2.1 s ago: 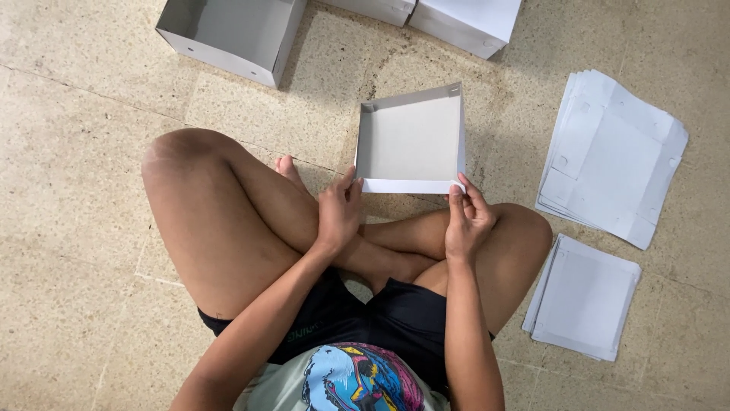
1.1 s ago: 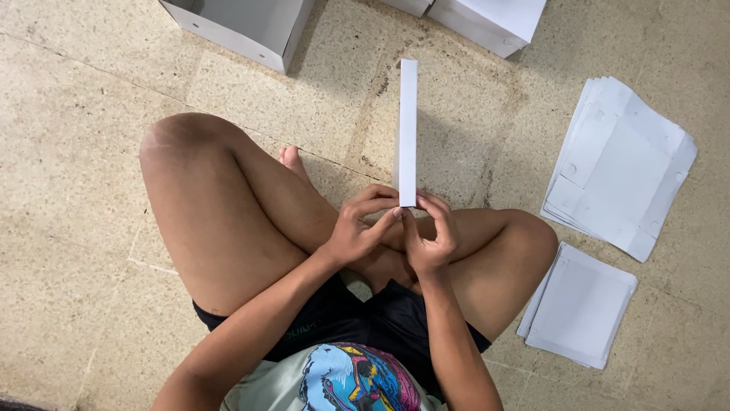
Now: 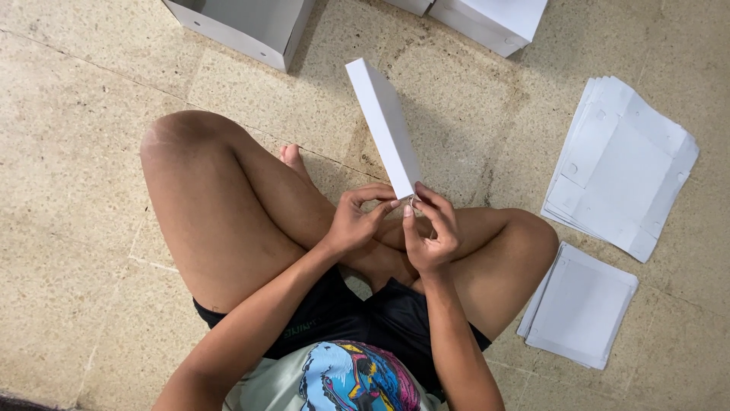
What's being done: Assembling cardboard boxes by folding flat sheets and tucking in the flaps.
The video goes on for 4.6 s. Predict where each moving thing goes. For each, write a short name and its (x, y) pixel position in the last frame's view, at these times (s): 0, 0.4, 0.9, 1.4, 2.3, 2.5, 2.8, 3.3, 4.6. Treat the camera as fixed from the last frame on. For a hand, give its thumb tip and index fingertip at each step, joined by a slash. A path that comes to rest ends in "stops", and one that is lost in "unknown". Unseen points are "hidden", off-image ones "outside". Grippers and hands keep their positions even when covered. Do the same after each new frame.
shallow white cardboard box lid: (386, 131) (381, 139) (379, 144) (365, 140) (376, 138) (374, 141) (371, 146) (377, 140) (389, 129)
left hand: (399, 204)/(403, 200) (399, 208)/(401, 203) (402, 212)/(401, 208) (398, 205)/(401, 202) (399, 204)/(399, 204) (399, 205)/(398, 197) (401, 208)/(400, 210) (402, 210)/(402, 207) (384, 208)/(403, 180)
right hand: (406, 204)/(412, 205) (410, 203)/(411, 202) (406, 207)/(408, 207) (405, 207)/(409, 205) (406, 206)/(415, 196) (408, 204)/(415, 196) (406, 204)/(414, 198) (404, 206)/(417, 201) (412, 198)/(413, 176)

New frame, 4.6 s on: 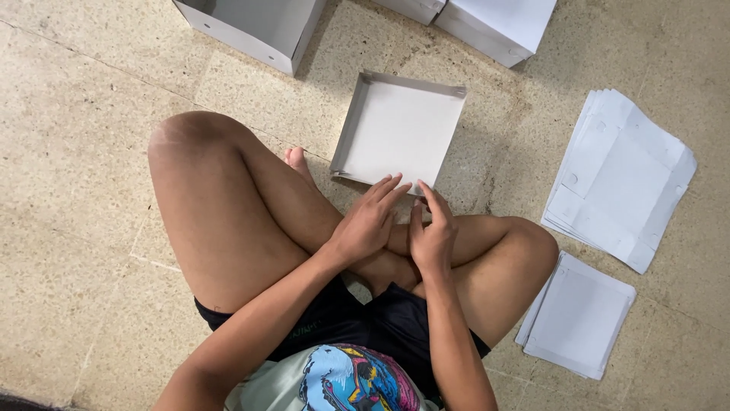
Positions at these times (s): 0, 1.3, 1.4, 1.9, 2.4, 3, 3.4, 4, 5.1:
shallow white cardboard box lid: (398, 134) (418, 136) (417, 133) (412, 134) (399, 129) (395, 131) (396, 131) (382, 138) (380, 136)
left hand: (390, 212)/(409, 185) (366, 198)/(377, 187) (380, 194)/(389, 183) (400, 203)/(409, 187) (403, 198)/(404, 184) (399, 203)/(410, 188) (403, 202)/(411, 194) stops
right hand: (417, 203)/(420, 181) (437, 198)/(432, 187) (433, 200)/(450, 171) (418, 199)/(439, 189) (415, 198)/(412, 198) (410, 202)/(410, 202) (416, 202)/(415, 203) (413, 203)/(414, 201) (408, 206)/(411, 205)

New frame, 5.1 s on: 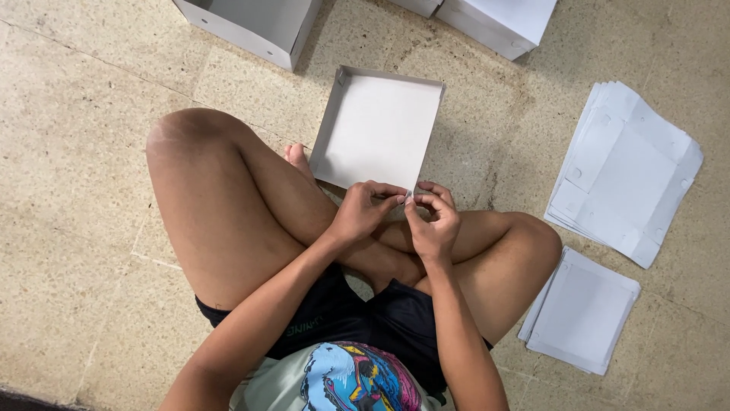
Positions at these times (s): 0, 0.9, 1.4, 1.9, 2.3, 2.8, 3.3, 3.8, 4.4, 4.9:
shallow white cardboard box lid: (378, 132) (366, 127) (370, 128) (375, 129) (391, 139) (438, 159) (440, 154) (435, 148) (423, 150) (421, 149)
left hand: (401, 199)/(407, 195) (397, 198)/(402, 174) (394, 198)/(394, 185) (404, 197)/(395, 198) (407, 200)/(399, 201) (403, 201)/(393, 205) (401, 202)/(386, 203) (389, 185)/(363, 156) (375, 171)/(371, 150) (370, 171)/(364, 145)
right hand: (406, 203)/(410, 202) (393, 203)/(402, 190) (397, 205)/(401, 201) (395, 204)/(400, 207) (438, 191)/(456, 170) (489, 189)/(515, 182) (487, 192)/(506, 184) (482, 188)/(503, 178) (473, 195)/(478, 179) (471, 194)/(476, 178)

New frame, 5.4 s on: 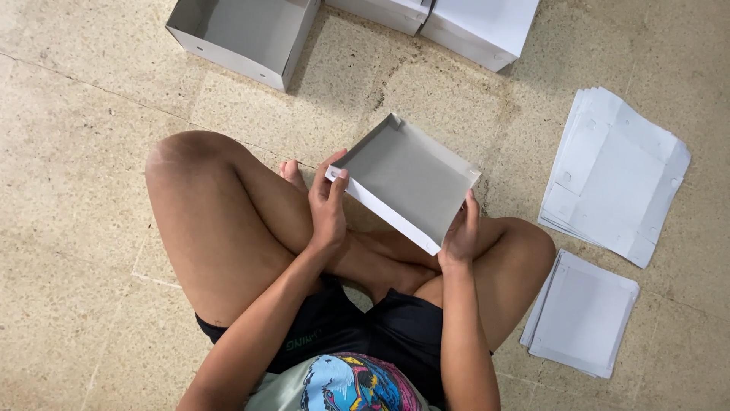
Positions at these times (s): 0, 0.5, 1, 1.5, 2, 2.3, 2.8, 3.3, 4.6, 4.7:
shallow white cardboard box lid: (405, 182) (398, 141) (394, 150) (371, 147) (368, 147) (365, 146) (365, 145) (358, 139) (431, 174) (432, 168)
left hand: (347, 173)/(346, 152) (411, 230)/(408, 195) (398, 217)/(405, 207) (398, 214)/(404, 203) (397, 209)/(401, 201) (393, 203)/(400, 200) (393, 204)/(398, 201) (390, 203)/(393, 198) (384, 201)/(367, 165) (381, 202)/(368, 165)
right hand: (475, 195)/(461, 182) (390, 209)/(417, 197) (418, 209)/(424, 191) (416, 209)/(417, 205) (415, 202)/(410, 205) (410, 203)/(405, 203) (405, 203)/(401, 207) (396, 209)/(395, 199) (491, 201)/(496, 186) (485, 202)/(493, 187)

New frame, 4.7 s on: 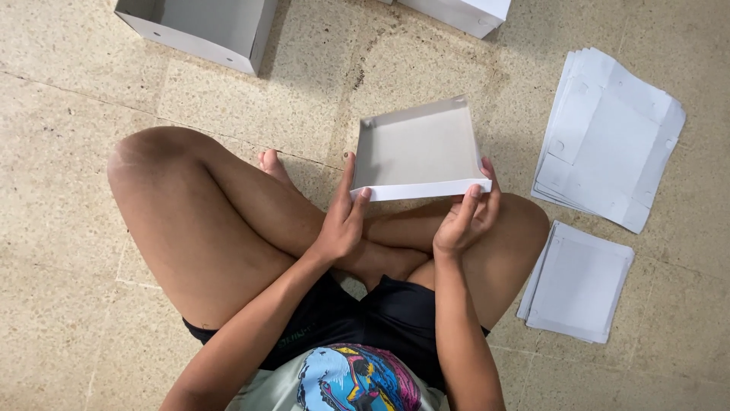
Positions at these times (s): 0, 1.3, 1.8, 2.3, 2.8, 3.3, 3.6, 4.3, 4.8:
shallow white cardboard box lid: (419, 152) (334, 135) (333, 136) (330, 136) (324, 144) (319, 144) (316, 150) (337, 135) (336, 137)
left hand: (366, 191)/(350, 152) (380, 198)/(384, 193) (379, 198)/(383, 193) (376, 198)/(381, 195) (377, 198)/(380, 194) (370, 194)/(373, 194) (371, 197)/(375, 195) (373, 200)/(372, 202) (372, 202)/(369, 205)
right hand: (475, 185)/(484, 168) (382, 196)/(394, 191) (387, 198)/(389, 193) (386, 198)/(385, 193) (380, 200)/(384, 196) (380, 199)/(384, 196) (375, 201)/(383, 199) (377, 201)/(387, 185) (374, 201)/(381, 184)

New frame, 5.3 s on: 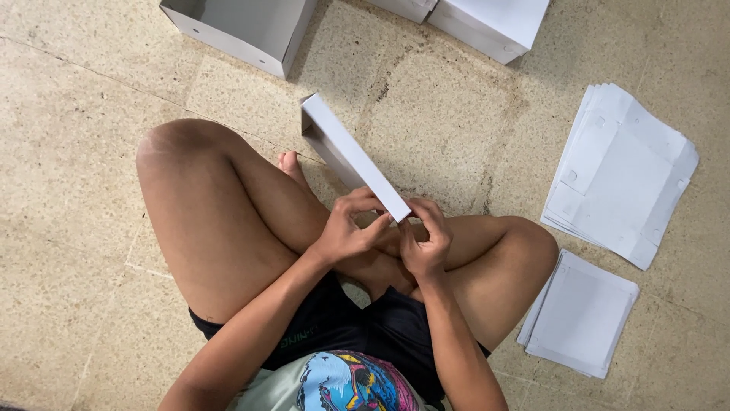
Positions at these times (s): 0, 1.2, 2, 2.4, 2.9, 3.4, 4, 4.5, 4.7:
shallow white cardboard box lid: (352, 159) (390, 121) (392, 103) (389, 108) (380, 114) (381, 115) (371, 118) (363, 116) (364, 121)
left hand: (395, 217)/(390, 220) (351, 171)/(362, 149) (322, 138)/(334, 141) (342, 146)/(362, 127) (361, 164)/(356, 124) (358, 169)/(361, 140) (356, 161)/(359, 130) (363, 157)/(358, 128) (365, 158)/(361, 129)
right hand: (397, 211)/(401, 200) (425, 220)/(427, 201) (405, 164)/(411, 166) (372, 174)/(385, 179) (427, 157)/(455, 134) (436, 150)/(462, 134) (426, 149)/(435, 140) (417, 158)/(417, 154) (413, 167)/(414, 166)

